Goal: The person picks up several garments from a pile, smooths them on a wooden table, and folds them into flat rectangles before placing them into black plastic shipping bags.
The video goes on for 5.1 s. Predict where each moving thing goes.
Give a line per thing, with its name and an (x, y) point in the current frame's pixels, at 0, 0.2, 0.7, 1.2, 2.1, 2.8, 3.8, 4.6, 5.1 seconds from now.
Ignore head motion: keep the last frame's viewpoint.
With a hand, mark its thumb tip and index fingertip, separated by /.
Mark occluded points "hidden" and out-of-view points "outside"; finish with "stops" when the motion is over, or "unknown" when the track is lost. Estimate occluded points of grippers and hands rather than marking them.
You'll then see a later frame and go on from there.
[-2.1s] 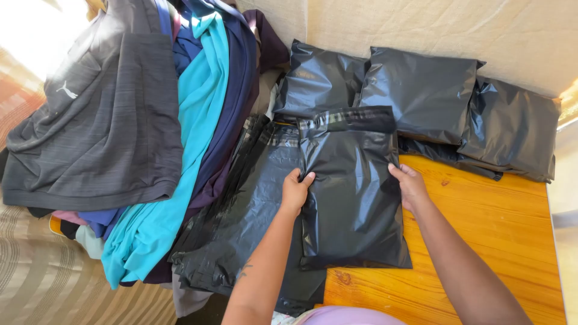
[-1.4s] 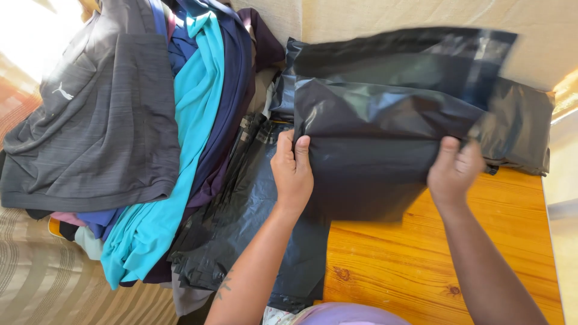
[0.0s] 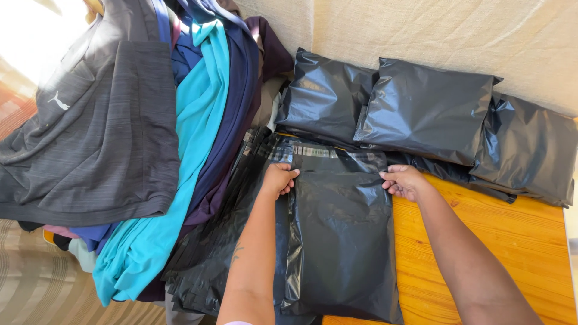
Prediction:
filled black plastic shipping bag: (341, 237) (342, 235) (343, 246) (342, 245) (343, 244) (344, 248) (344, 256) (345, 258) (342, 262)
left hand: (297, 171)/(292, 167) (294, 173)/(295, 172) (300, 174)/(297, 178) (302, 197)/(283, 177) (299, 198)/(285, 185) (295, 204)/(293, 201) (300, 234)/(297, 218) (300, 236)/(302, 221) (301, 238)/(298, 215)
right hand: (381, 174)/(387, 169) (383, 177)/(381, 173) (393, 162)/(386, 179) (372, 200)/(377, 195) (382, 207)/(387, 198) (381, 215)/(380, 201) (393, 244)/(394, 237) (400, 216)/(399, 216) (388, 220)/(390, 211)

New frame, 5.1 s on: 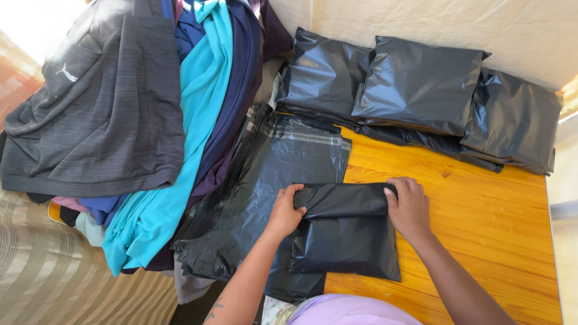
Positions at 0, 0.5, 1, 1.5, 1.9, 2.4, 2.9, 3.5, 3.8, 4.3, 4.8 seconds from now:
filled black plastic shipping bag: (344, 230) (346, 230) (347, 233) (346, 234) (346, 235) (359, 202) (350, 206) (357, 211) (362, 196) (365, 103) (327, 64)
left hand: (305, 209)/(301, 188) (303, 204)/(305, 194) (300, 211)/(301, 207) (329, 224)/(334, 211) (292, 234)/(314, 223) (306, 190)/(305, 183) (302, 201)/(298, 199) (328, 194)/(326, 190) (326, 176)/(329, 172) (304, 206)/(297, 192) (302, 204)/(297, 193)
right hand: (387, 189)/(388, 182) (397, 198)/(398, 204) (389, 217)/(401, 210) (378, 224)/(353, 215) (395, 246)/(380, 229) (401, 201)/(396, 198) (393, 214)/(400, 217) (387, 212)/(387, 217) (398, 205)/(386, 198) (385, 106)/(386, 95) (350, 82)/(362, 56)

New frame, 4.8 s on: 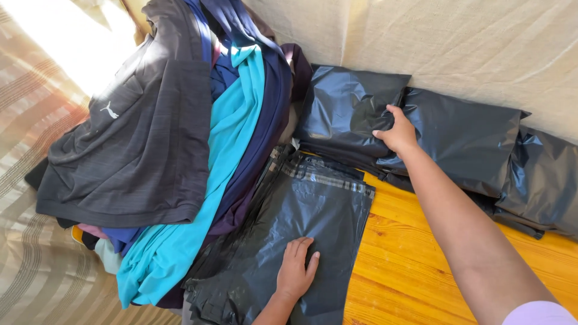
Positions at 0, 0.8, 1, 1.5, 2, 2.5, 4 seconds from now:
turquoise leggings: (219, 176) (219, 176) (219, 176) (219, 176) (219, 176) (219, 176) (378, 260)
left hand: (318, 253)/(314, 240) (319, 254)/(315, 240) (318, 251)/(316, 244) (316, 252)/(313, 242) (317, 253)/(313, 241) (287, 230)/(286, 216) (325, 248)/(305, 228)
right hand: (375, 131)/(388, 106) (346, 104)/(352, 77) (326, 100)/(333, 76) (324, 98)/(330, 83) (315, 138)/(317, 108) (346, 275)/(354, 284) (461, 267)/(477, 247)

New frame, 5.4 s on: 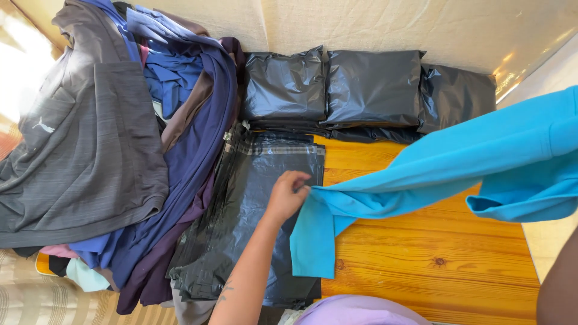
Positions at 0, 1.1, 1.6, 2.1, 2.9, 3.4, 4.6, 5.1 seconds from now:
turquoise leggings: (443, 170) (391, 217) (369, 245) (371, 243) (375, 237) (380, 229) (385, 221) (382, 220)
left hand: (307, 192)/(311, 178) (242, 214)/(246, 208) (240, 224)/(231, 215) (245, 214)/(240, 214) (230, 225)/(226, 214) (216, 203)/(206, 197) (212, 228)/(207, 222) (208, 215)/(201, 205)

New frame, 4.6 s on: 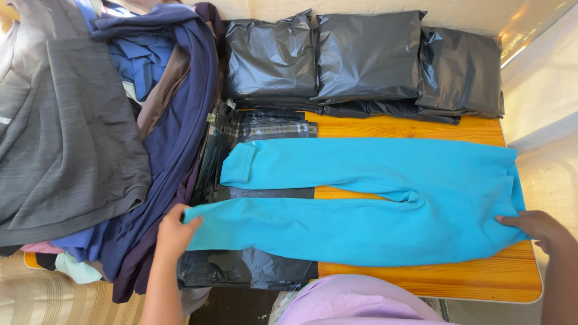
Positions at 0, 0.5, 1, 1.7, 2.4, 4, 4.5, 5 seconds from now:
turquoise leggings: (379, 202) (376, 201) (376, 201) (370, 200) (377, 209) (391, 180) stops
left hand: (200, 219)/(194, 213) (193, 206)/(186, 196) (248, 175)/(235, 161) (209, 245)/(219, 232) (205, 227)/(206, 225) (205, 152)/(207, 151) (220, 150)/(218, 151) (235, 159)/(217, 156)
right hand: (494, 214)/(512, 214) (522, 235)/(523, 242) (520, 238)/(520, 239) (518, 252)/(525, 252) (573, 228)/(568, 228) unknown

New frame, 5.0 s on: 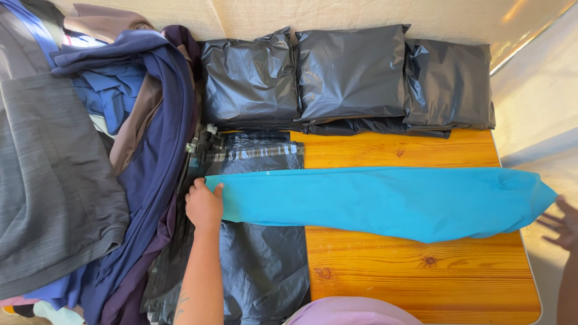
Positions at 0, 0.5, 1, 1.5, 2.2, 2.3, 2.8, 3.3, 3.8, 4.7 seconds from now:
turquoise leggings: (384, 200) (388, 201) (329, 214) (360, 215) (368, 210) (369, 211) (370, 207) (386, 213) (391, 212) (394, 206)
left hand: (220, 185)/(201, 182) (217, 194)/(209, 198) (149, 217)/(151, 218) (329, 217)/(311, 193) (289, 218)/(273, 198) (282, 217)/(265, 197) (257, 213)/(246, 211) (271, 222)/(279, 226) (349, 241)/(347, 234) (368, 246)/(366, 211)
right hand: (550, 193)/(552, 212) (535, 193)/(551, 197) (543, 207)/(541, 209) (487, 191)/(500, 187) (310, 225)/(310, 199) (310, 226)/(318, 196) (309, 224)/(325, 191) (300, 230)/(293, 197) (305, 224)/(303, 190) (473, 204)/(504, 213)

